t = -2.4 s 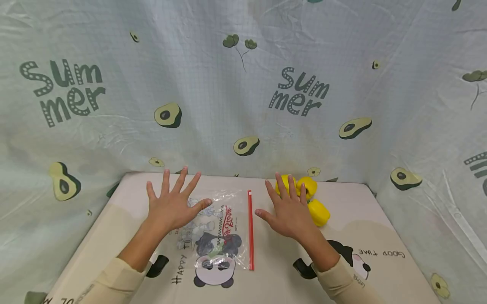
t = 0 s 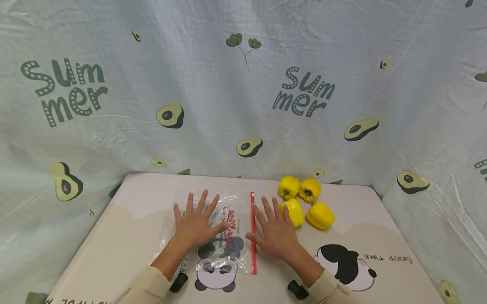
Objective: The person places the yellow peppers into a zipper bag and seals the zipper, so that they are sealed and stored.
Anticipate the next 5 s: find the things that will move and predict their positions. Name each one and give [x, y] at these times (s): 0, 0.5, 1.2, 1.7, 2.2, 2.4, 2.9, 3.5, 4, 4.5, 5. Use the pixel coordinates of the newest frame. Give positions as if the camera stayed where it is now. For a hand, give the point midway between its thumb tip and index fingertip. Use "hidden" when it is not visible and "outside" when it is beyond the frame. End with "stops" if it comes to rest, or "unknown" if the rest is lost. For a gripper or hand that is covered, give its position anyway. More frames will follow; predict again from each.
left hand: [219, 209] [229, 218] [230, 230] [227, 230] [226, 230] unknown

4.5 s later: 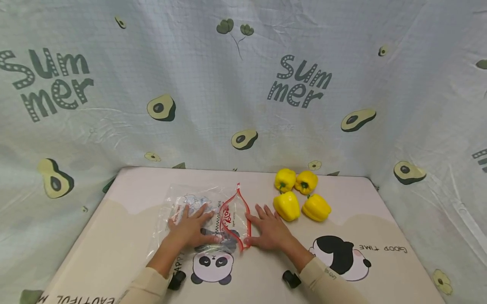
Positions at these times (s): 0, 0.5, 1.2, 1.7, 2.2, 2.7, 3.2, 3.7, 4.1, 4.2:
left hand: [214, 225] [213, 222] [217, 216] [223, 215] [226, 212] [218, 214] stops

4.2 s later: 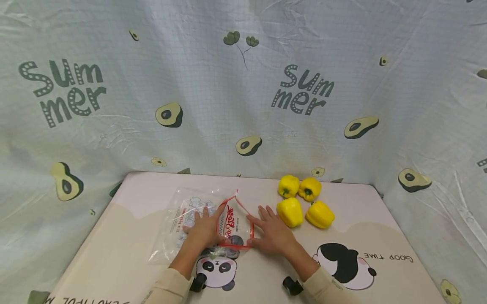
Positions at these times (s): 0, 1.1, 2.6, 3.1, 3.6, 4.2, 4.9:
yellow bell pepper: [290, 212] [290, 212] [289, 212] [286, 213] [283, 214] [279, 216] [274, 217]
right hand: [244, 229] [278, 202] [289, 212] [287, 212] [284, 213] [280, 215] [275, 216]

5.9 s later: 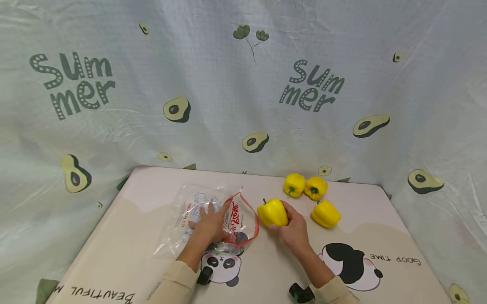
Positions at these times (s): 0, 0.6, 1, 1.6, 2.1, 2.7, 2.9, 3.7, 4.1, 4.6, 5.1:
yellow bell pepper: [272, 214] [268, 214] [265, 212] [259, 213] [252, 213] [240, 215] [240, 215] [239, 215] [238, 212] stops
right hand: [272, 213] [268, 213] [265, 212] [260, 212] [251, 212] [240, 215] [240, 215] [238, 216] [237, 212] stops

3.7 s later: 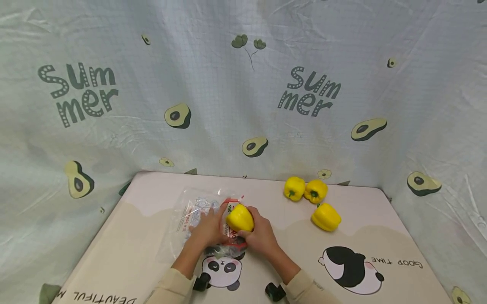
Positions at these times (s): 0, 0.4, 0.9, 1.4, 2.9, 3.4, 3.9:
yellow bell pepper: [240, 219] [238, 215] [237, 213] [236, 213] [229, 205] [228, 204] [223, 203]
right hand: [238, 219] [237, 215] [237, 214] [237, 214] [235, 206] [233, 207] [230, 205]

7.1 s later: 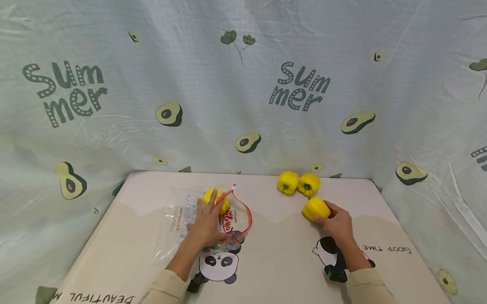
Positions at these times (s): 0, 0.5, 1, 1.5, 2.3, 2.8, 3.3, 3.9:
yellow bell pepper: [316, 209] [305, 208] [298, 208] [290, 210] [278, 210] [269, 213] [256, 213] [239, 216]
right hand: [316, 209] [305, 208] [298, 207] [290, 208] [278, 208] [268, 211] [256, 212] [238, 214]

